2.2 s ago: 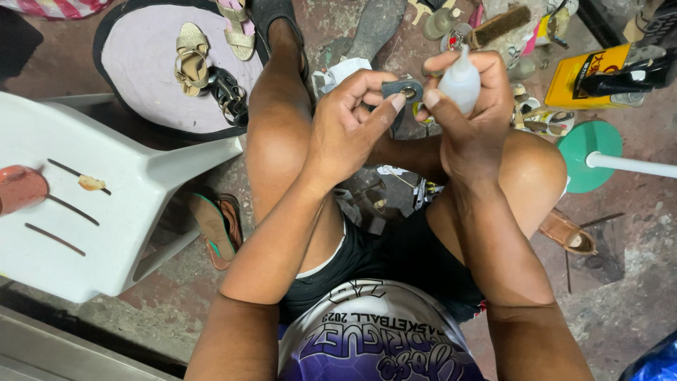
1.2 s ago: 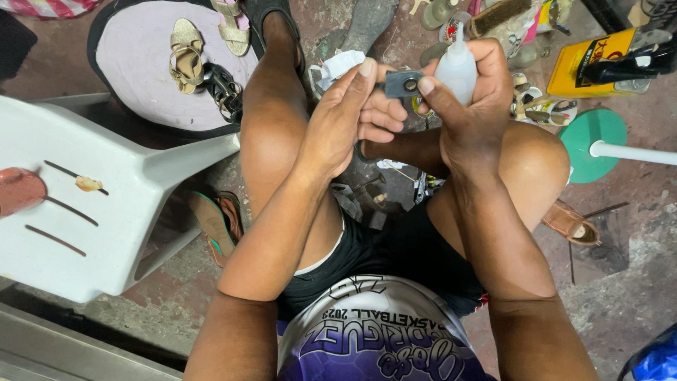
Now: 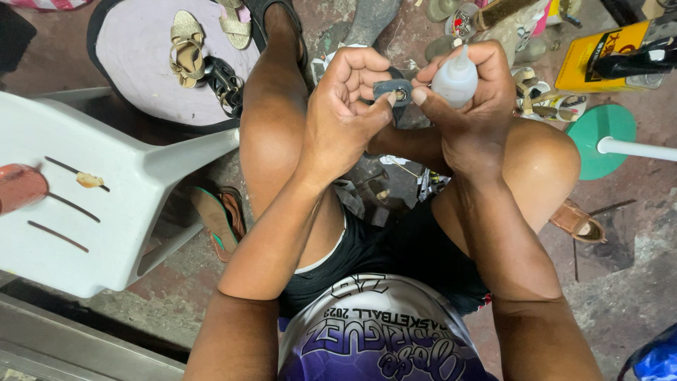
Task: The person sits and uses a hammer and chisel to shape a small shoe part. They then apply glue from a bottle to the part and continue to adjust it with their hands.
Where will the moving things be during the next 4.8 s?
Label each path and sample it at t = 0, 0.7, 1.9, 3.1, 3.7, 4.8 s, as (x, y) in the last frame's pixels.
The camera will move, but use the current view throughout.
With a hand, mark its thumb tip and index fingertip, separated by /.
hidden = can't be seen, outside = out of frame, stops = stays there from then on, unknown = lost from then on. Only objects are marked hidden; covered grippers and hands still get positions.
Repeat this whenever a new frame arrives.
small dark grey shoe part with metal stud: (392, 91) (381, 88) stops
translucent white glue bottle: (455, 79) (465, 97) (458, 93) (461, 92) stops
left hand: (396, 98)/(386, 62) (384, 94)/(376, 52) stops
right hand: (416, 89)/(452, 68) (450, 105)/(472, 81) (450, 99)/(465, 82) (451, 95)/(468, 75) stops

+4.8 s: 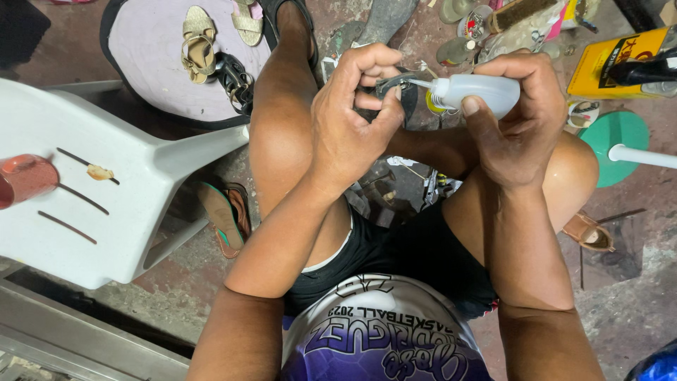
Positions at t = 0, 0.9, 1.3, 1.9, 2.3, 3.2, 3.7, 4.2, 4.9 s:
small dark grey shoe part with metal stud: (394, 84) (396, 83) (396, 83) (396, 80) (412, 79) (412, 85) (427, 75) (412, 53) (315, 41)
translucent white glue bottle: (479, 93) (482, 94) (482, 95) (476, 82) (459, 87) (456, 88) (480, 71) (638, 54) (555, 176)
left hand: (396, 95)/(393, 54) (395, 95)/(393, 52) (397, 94)/(394, 51) (398, 91)/(389, 59) (406, 92)/(401, 57) (412, 88)/(417, 66) (410, 94)/(410, 51) (396, 73)/(392, 44) (306, 52)/(297, 29)
right hand: (466, 94)/(487, 74) (468, 96)/(491, 74) (469, 97)/(491, 76) (454, 97)/(478, 65) (426, 92)/(463, 66) (423, 90)/(460, 71) (443, 76)/(476, 53) (633, 69)/(645, 35) (547, 177)/(554, 178)

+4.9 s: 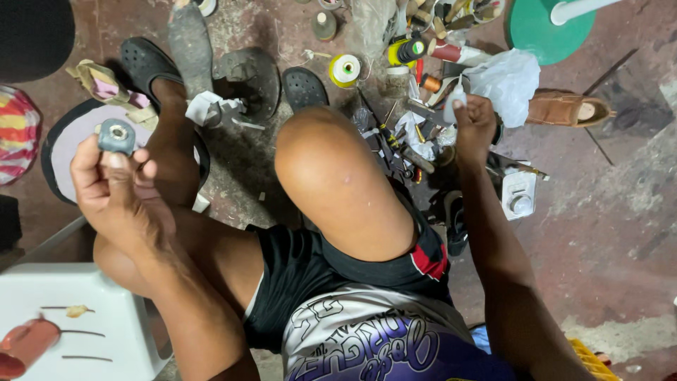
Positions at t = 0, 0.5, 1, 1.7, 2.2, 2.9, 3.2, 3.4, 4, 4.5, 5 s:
small dark grey shoe part with metal stud: (116, 137) (121, 128) (115, 139) (145, 122) (124, 130) (143, 122) (188, 112) (198, 107) (203, 97) (209, 94) (201, 96)
translucent white glue bottle: (456, 102) (447, 61) (436, 65) (448, 69) hidden hidden hidden hidden hidden hidden hidden
wooden-handled hammer: (339, 179) (339, 179) (339, 179) (339, 179) (339, 179) (339, 179) (344, 184) (351, 173) (504, 93) (258, 82) (254, 73)
left hand: (111, 153)/(93, 138) (118, 140)/(104, 134) (119, 147)/(107, 141) (143, 136)/(128, 124) (119, 145)/(100, 134) (141, 138)/(122, 125) (181, 127)/(170, 112) (190, 123)/(178, 107) (198, 107)/(189, 99) (210, 104)/(199, 101) (209, 103)/(198, 109)
right hand: (456, 102)/(464, 100) (442, 68)/(458, 59) (434, 80)/(455, 67) (418, 175)/(421, 156) (444, 177)/(451, 168) (419, 162)/(420, 148) (409, 162)/(409, 148) (403, 160)/(402, 146) (453, 130)/(458, 90) (238, 140)/(228, 114) (238, 118)/(235, 100)

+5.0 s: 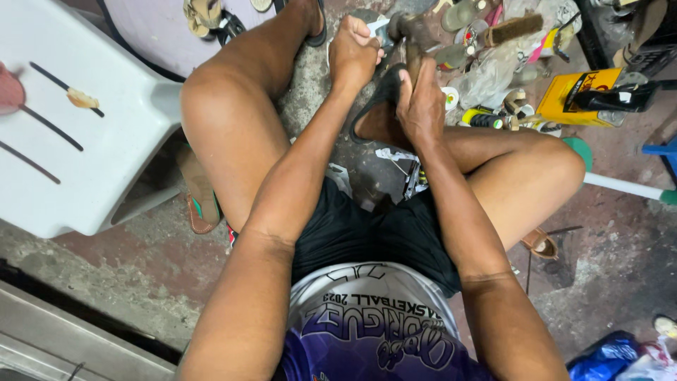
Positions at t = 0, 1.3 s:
wooden-handled hammer: (414, 51) (447, 59)
left hand: (376, 41)/(365, 37) (375, 41)/(377, 30)
right hand: (405, 73)/(421, 58) (424, 79)/(434, 63)

